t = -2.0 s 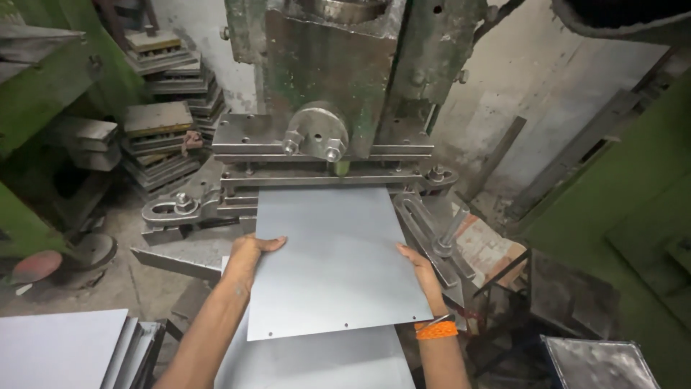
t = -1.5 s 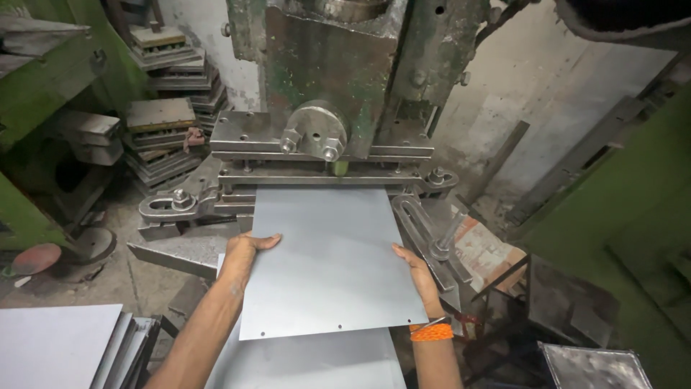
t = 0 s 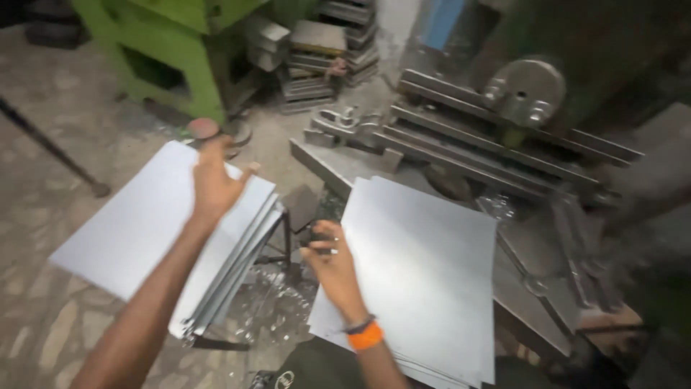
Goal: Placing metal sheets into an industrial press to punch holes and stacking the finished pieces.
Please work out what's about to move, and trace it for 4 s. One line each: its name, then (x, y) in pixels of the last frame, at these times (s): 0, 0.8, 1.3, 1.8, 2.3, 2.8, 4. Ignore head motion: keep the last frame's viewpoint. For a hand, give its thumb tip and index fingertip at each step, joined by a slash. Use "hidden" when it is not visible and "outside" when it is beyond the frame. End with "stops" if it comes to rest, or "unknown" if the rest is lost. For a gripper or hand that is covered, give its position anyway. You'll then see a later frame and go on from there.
grey rectangular metal sheet: (162, 227) (162, 227) (162, 227) (162, 236) (232, 255) (465, 219) (463, 213)
left hand: (254, 167)/(228, 139) (244, 212)/(232, 181) (256, 201)/(256, 195) (210, 200)/(188, 172) (193, 224)/(163, 206) (402, 204)/(403, 188) (424, 188)/(410, 172)
right hand: (304, 257)/(316, 225) (236, 277)/(242, 261) (226, 284)/(236, 271) (229, 291)/(233, 283) (274, 259)/(282, 259) (527, 255)/(512, 238) (530, 237)/(526, 229)

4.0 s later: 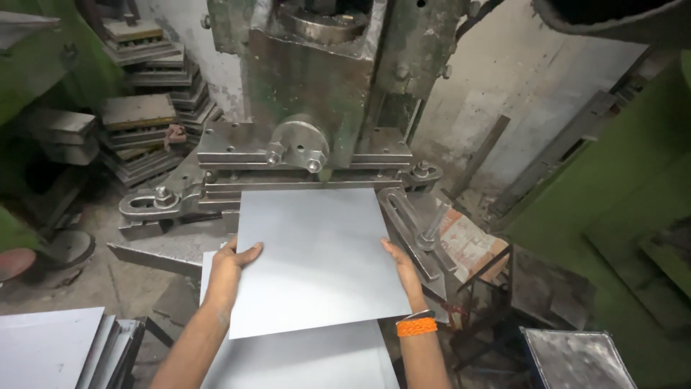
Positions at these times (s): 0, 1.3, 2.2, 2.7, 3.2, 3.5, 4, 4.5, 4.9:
grey rectangular metal sheet: (313, 257) (303, 282) (313, 259) (315, 260) (295, 322) (287, 349) stops
grey rectangular metal sheet: (38, 351) (38, 351) (38, 351) (38, 351) (38, 351) (38, 351) (38, 351) outside outside
left hand: (264, 253)/(253, 239) (239, 258)/(247, 258) (266, 245)/(254, 233) (265, 242)/(256, 232) (247, 304)/(192, 266) (222, 314)/(175, 289) outside outside outside
right hand: (389, 245)/(385, 238) (371, 266)/(372, 247) (385, 233)/(379, 238) (384, 241)/(383, 234) (353, 306)/(371, 272) (312, 321)/(321, 278) outside outside outside

